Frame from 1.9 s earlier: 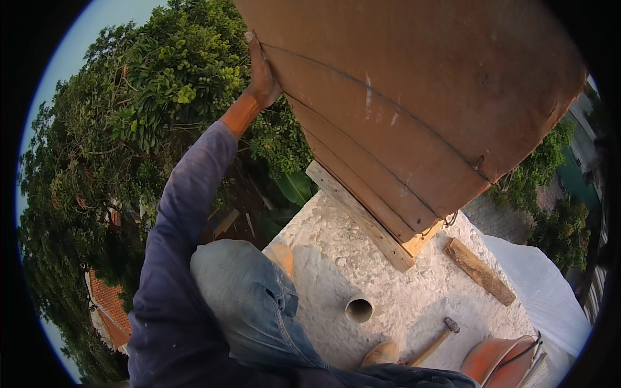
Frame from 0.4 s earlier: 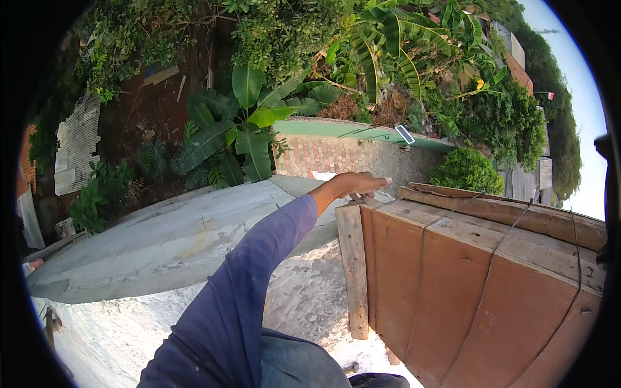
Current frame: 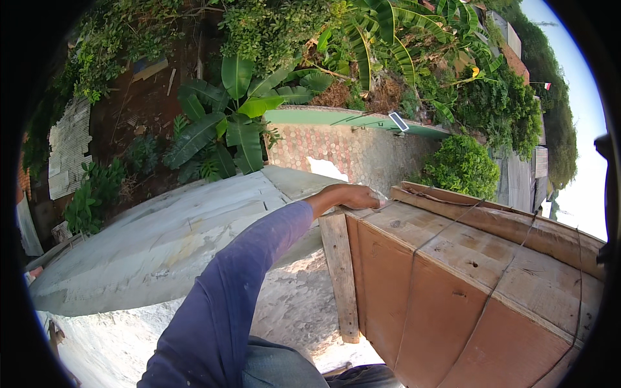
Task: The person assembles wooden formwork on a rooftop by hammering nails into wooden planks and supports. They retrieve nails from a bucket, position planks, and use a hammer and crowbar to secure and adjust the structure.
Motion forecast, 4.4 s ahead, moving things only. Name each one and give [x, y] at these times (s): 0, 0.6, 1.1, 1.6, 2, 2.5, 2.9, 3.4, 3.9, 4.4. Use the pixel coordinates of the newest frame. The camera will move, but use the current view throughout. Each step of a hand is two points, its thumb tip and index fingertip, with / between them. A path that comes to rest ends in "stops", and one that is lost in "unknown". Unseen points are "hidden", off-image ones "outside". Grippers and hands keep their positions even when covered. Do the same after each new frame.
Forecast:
left hand: [387, 205]/[375, 206] [376, 212]/[358, 213] [376, 202]/[363, 208] [339, 126]/[328, 117] [290, 201]/[288, 186] [289, 322]/[296, 301] [320, 336]/[329, 323] [315, 349]/[324, 340] [321, 364]/[331, 358] [325, 370]/[331, 353]
right hand: outside outside/[516, 380] unknown

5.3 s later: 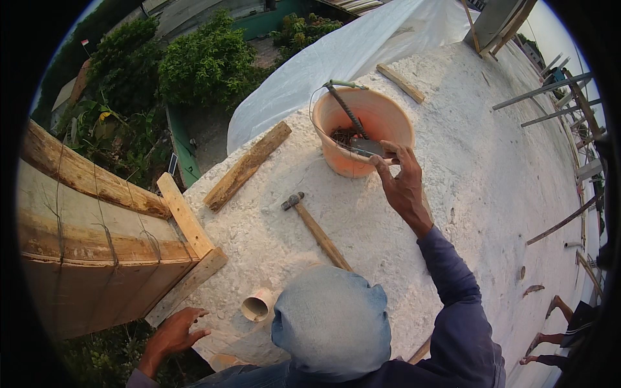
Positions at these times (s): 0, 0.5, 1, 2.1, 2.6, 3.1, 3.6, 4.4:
rough brown wooden plank: [247, 166] [247, 166] [247, 166] [233, 312] [205, 334] [191, 321] [234, 321] [206, 296]
left hand: [210, 334]/[206, 314] [214, 328]/[212, 307] [212, 338]/[206, 319] outside/[195, 367] [189, 357]/[196, 352] [184, 356]/[180, 353] [191, 373]/[169, 362] [164, 325]/[173, 318]
right hand: [376, 165]/[385, 147] [349, 246]/[350, 230] [255, 178]/[239, 152] [114, 324]/[70, 291] unknown

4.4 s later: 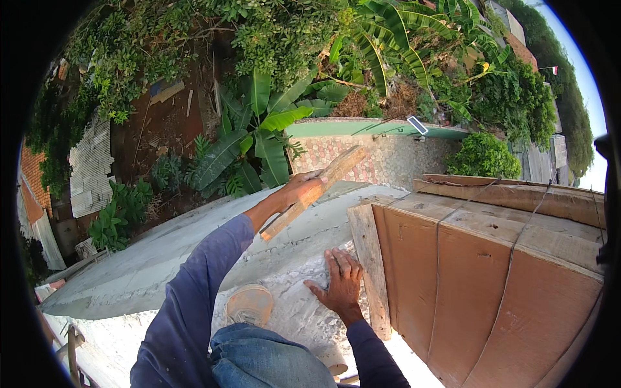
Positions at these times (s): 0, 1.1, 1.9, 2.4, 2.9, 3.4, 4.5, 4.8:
rough brown wooden plank: [314, 191] [360, 223] [365, 194] [363, 228] [364, 229] [378, 217] [396, 205] [363, 160]
left hand: [329, 180]/[323, 175] [390, 198]/[383, 205] [372, 176]/[366, 184] [382, 199]/[376, 205] [380, 203]/[381, 204] [390, 198]/[384, 203] [398, 199]/[391, 190] [362, 173]/[355, 150]
right hand: [307, 283]/[327, 253] [302, 287]/[320, 266] [306, 286]/[326, 262] stops

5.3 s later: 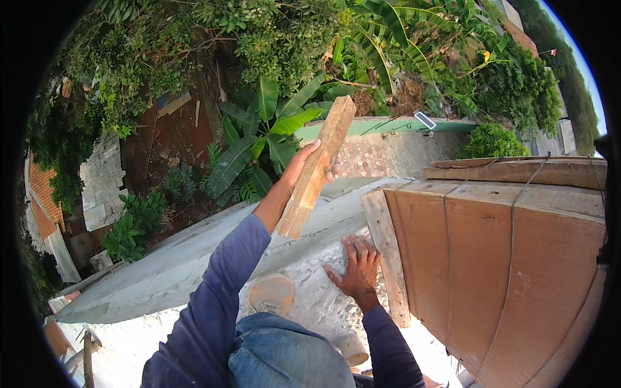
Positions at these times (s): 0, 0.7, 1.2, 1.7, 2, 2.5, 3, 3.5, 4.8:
rough brown wooden plank: [316, 167] [397, 345] outside outside outside outside [409, 387] [408, 385] outside
wooden-handled ball-peen hammer: hidden [352, 383] [352, 383] [352, 383] [352, 383] [352, 383] [357, 375] [358, 372] outside
left hand: [318, 139]/[336, 147] [253, 220]/[297, 177] [356, 318]/[378, 298] [393, 343]/[408, 333] [385, 361]/[402, 362] [390, 337]/[409, 337] [382, 335]/[408, 333] [384, 335]/[407, 334] [376, 340]/[408, 335]
right hand: [326, 268]/[344, 238] [389, 370]/[397, 363] [326, 369]/[333, 369] outside outside outside [322, 376]/[329, 377] [325, 376]/[327, 375] outside

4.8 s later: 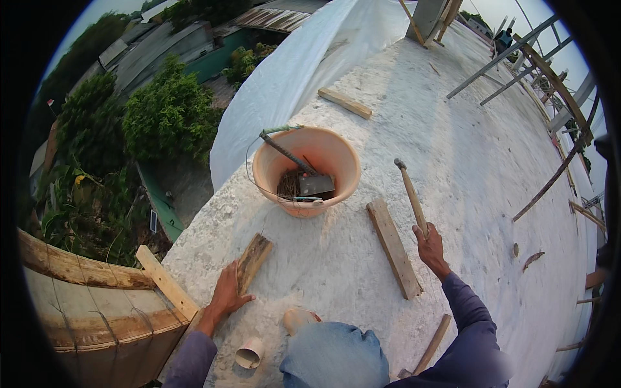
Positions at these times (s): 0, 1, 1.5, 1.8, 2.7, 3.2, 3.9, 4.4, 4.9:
rough brown wooden plank: [248, 266] [247, 242] [246, 251] [245, 256] [238, 240] stops
wooden-handled ball-peen hammer: [413, 199] [363, 124] [392, 207] stops
steel rebar crowbar: [288, 155] [288, 155] [288, 155] [284, 152] [291, 131] [327, 162] [374, 98] [353, 88] [353, 92]
left hand: [255, 299]/[234, 260] [253, 296]/[235, 270] [254, 294]/[235, 268] [256, 290]/[237, 267] [251, 302]/[234, 272] [255, 308]/[233, 282] [308, 273]/[286, 279] [353, 206]/[357, 239] [357, 90]/[372, 95]
right hand: [414, 228]/[422, 225] [379, 141]/[390, 141] [404, 207]/[410, 201] [303, 165]/[306, 162] [303, 157]/[314, 177] [367, 178]/[364, 169] [396, 100]/[402, 106] [362, 84]/[370, 87] [371, 98]/[377, 102]

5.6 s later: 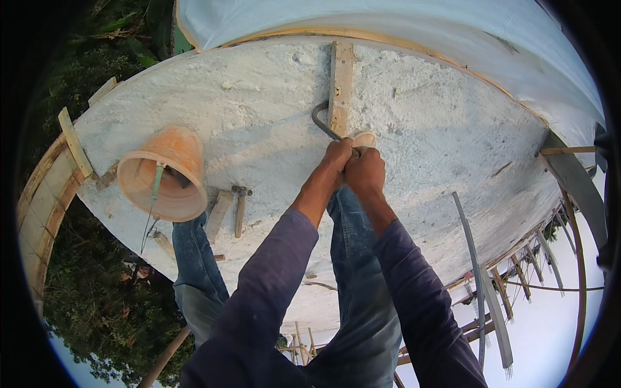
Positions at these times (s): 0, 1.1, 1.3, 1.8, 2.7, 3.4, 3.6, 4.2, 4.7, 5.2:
steel rebar crowbar: [328, 131] [386, 145] [383, 143] [346, 121] [363, 127] [355, 112] [353, 114] [376, 122] stops
left hand: [358, 134]/[363, 142] [341, 129]/[317, 115] [339, 128]/[316, 115] [343, 143]/[321, 127] [344, 125]/[354, 126] [309, 95]/[318, 103] [312, 102]/[323, 109] [374, 130]/[381, 136] [359, 132]/[339, 136] [352, 130]/[325, 118]
right hand: [355, 144]/[357, 154] [387, 176]/[395, 164] [377, 179]/[387, 162] [307, 152]/[309, 140] [328, 155]/[328, 153] [309, 128]/[310, 125] [310, 130]/[310, 130] [374, 160]/[375, 156] [378, 156]/[379, 148] [382, 146]/[383, 141]

